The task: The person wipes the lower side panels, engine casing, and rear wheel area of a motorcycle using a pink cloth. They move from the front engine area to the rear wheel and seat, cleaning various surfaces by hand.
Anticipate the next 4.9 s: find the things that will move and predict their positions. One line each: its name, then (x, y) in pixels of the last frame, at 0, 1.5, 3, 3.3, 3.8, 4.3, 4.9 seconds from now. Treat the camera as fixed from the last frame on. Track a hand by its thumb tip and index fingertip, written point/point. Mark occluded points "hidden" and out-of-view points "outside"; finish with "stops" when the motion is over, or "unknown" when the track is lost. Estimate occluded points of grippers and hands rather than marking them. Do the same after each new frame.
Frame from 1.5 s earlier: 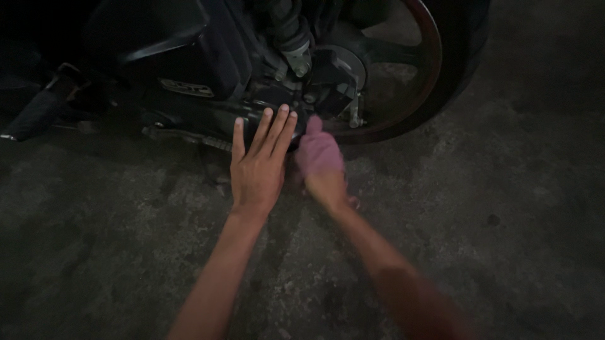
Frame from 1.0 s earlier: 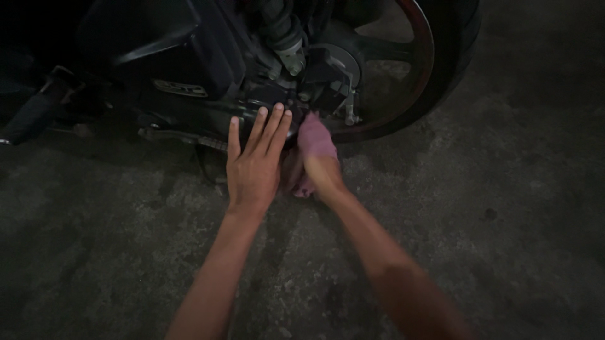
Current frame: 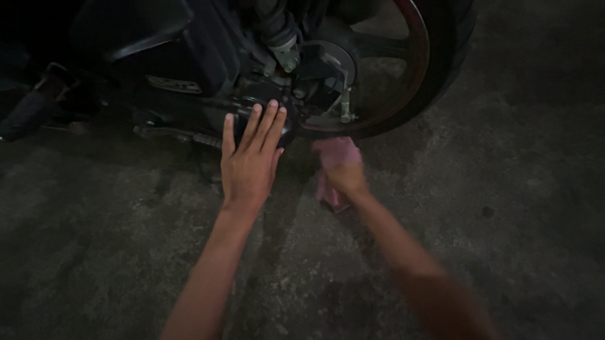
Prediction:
pink cloth: (336, 162) (332, 144) (335, 145) (333, 145) (328, 152) (328, 142) (330, 139)
right hand: (327, 153)/(318, 139) (329, 149)/(331, 135) (324, 145)/(320, 130) (324, 143)/(321, 133) (321, 165)/(319, 145) (320, 161)/(322, 148) (321, 141)/(320, 132)

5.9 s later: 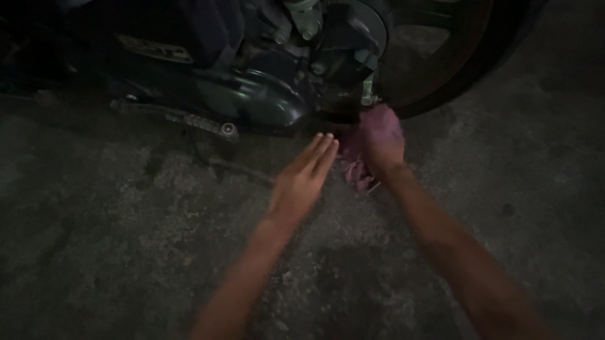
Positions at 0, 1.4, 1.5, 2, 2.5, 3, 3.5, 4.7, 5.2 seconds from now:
pink cloth: (367, 144) (364, 141) (361, 144) (363, 137) (358, 141) (370, 135) (403, 121) (422, 181) (372, 154)
left hand: (314, 166)/(334, 138) (317, 126)/(308, 115) (309, 128)/(301, 119) (306, 127)/(300, 122) (312, 132)/(309, 128) (319, 123)/(318, 123) (352, 130)/(347, 139) (325, 132)/(323, 102) (331, 136)/(339, 104)
right hand: (366, 128)/(363, 112) (365, 123)/(365, 114) (353, 123)/(353, 114) (368, 117)/(371, 100) (353, 113)/(355, 105) (363, 124)/(360, 117) (409, 119)/(402, 100) (436, 146)/(433, 157) (393, 118)/(393, 102)

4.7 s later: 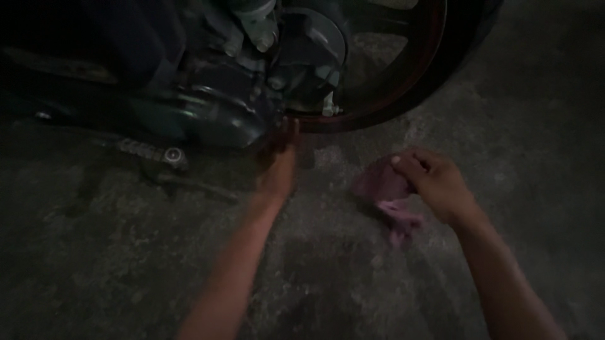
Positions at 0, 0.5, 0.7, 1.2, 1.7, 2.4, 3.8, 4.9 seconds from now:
pink cloth: (388, 194) (338, 167) (333, 174) (339, 172) (338, 147) (329, 157) (335, 171) (337, 175)
left hand: (288, 145)/(284, 114) (295, 148)/(300, 114) (302, 141)/(302, 115) (292, 134)/(294, 133) (276, 147)/(274, 142) (284, 142)/(285, 138) (285, 127)/(278, 116) (253, 147)/(258, 129)
right hand: (400, 159)/(396, 169) (356, 131)/(356, 114) (335, 144)/(335, 122) (311, 134)/(308, 128) (291, 127)/(294, 115) (283, 134)/(289, 118) (353, 142)/(343, 117) (351, 140)/(355, 113)

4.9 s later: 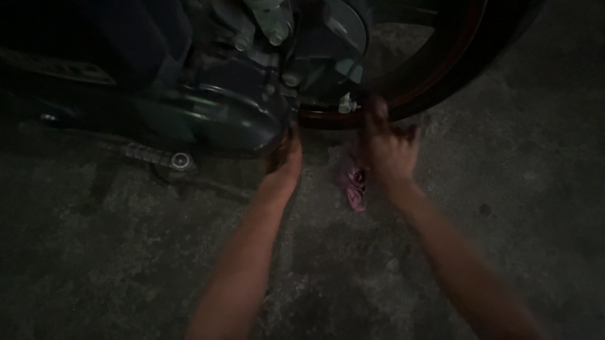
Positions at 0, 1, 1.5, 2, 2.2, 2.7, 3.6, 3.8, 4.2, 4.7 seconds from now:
pink cloth: (353, 175) (348, 183) (357, 172) (361, 192) (360, 174) (356, 179) (356, 169) (352, 175) (350, 179) (352, 193)
motorcycle rear wheel with red rim: (421, 49) (419, 46) (417, 43) (425, 23) (426, 27) (423, 39) (424, 37) (423, 35) (419, 35) (419, 39)
left hand: (264, 144)/(270, 125) (307, 135)/(312, 106) (327, 164)/(335, 131) (429, 107)/(443, 65) (389, 75)/(397, 4) (357, 72)/(390, 29) (353, 79)/(374, 56) (352, 80)/(374, 54) (352, 85)/(376, 54) (352, 81)/(375, 49)
right hand: (369, 138)/(373, 109) (350, 136)/(349, 120) (384, 164)/(375, 124) (375, 157)/(372, 139) (365, 149)/(365, 111) (356, 133)/(355, 110) (370, 123)/(368, 104) (356, 125)/(357, 102) (345, 132)/(350, 113) (343, 130)/(351, 108)

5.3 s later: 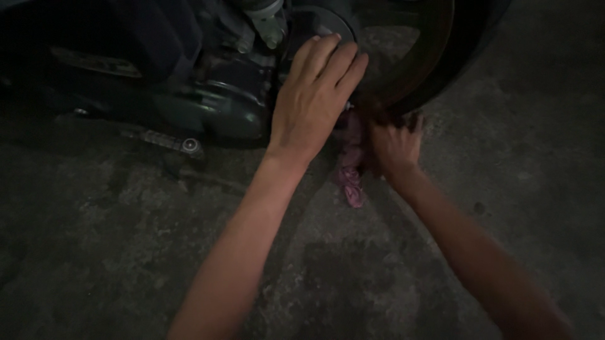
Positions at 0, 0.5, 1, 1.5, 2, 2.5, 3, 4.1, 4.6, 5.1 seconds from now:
pink cloth: (351, 162) (349, 191) (354, 164) (349, 185) (352, 163) (348, 180) (351, 165) (372, 175) (364, 148) (359, 180)
right hand: (371, 127)/(369, 104) (334, 135)/(341, 109) (372, 138)/(368, 103) (334, 133)/(342, 114) (379, 142)/(380, 101) (343, 143)/(348, 118) (380, 152)/(369, 108) (406, 178)/(398, 172) (362, 142)/(361, 124) (360, 120)/(354, 106)

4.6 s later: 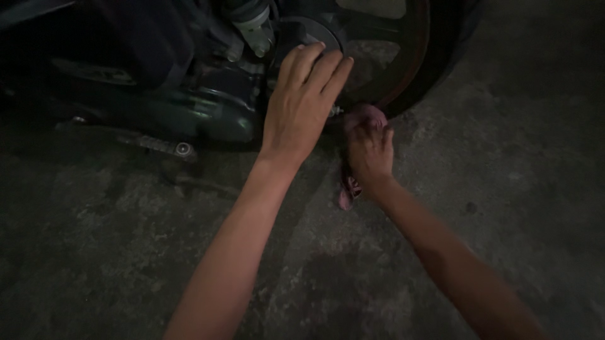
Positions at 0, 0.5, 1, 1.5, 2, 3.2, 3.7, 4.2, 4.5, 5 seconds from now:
pink cloth: (357, 151) (353, 182) (349, 181) (356, 167) (352, 174) (349, 183) (355, 174) (350, 180) (358, 174) (352, 175)
right hand: (355, 145)/(353, 127) (352, 124)/(346, 110) (331, 129)/(329, 117) (368, 129)/(362, 110) (344, 125)/(342, 113) (324, 134)/(321, 122) (365, 132)/(355, 109) (330, 138)/(328, 124) (371, 124)/(366, 111) (353, 126)/(350, 111)

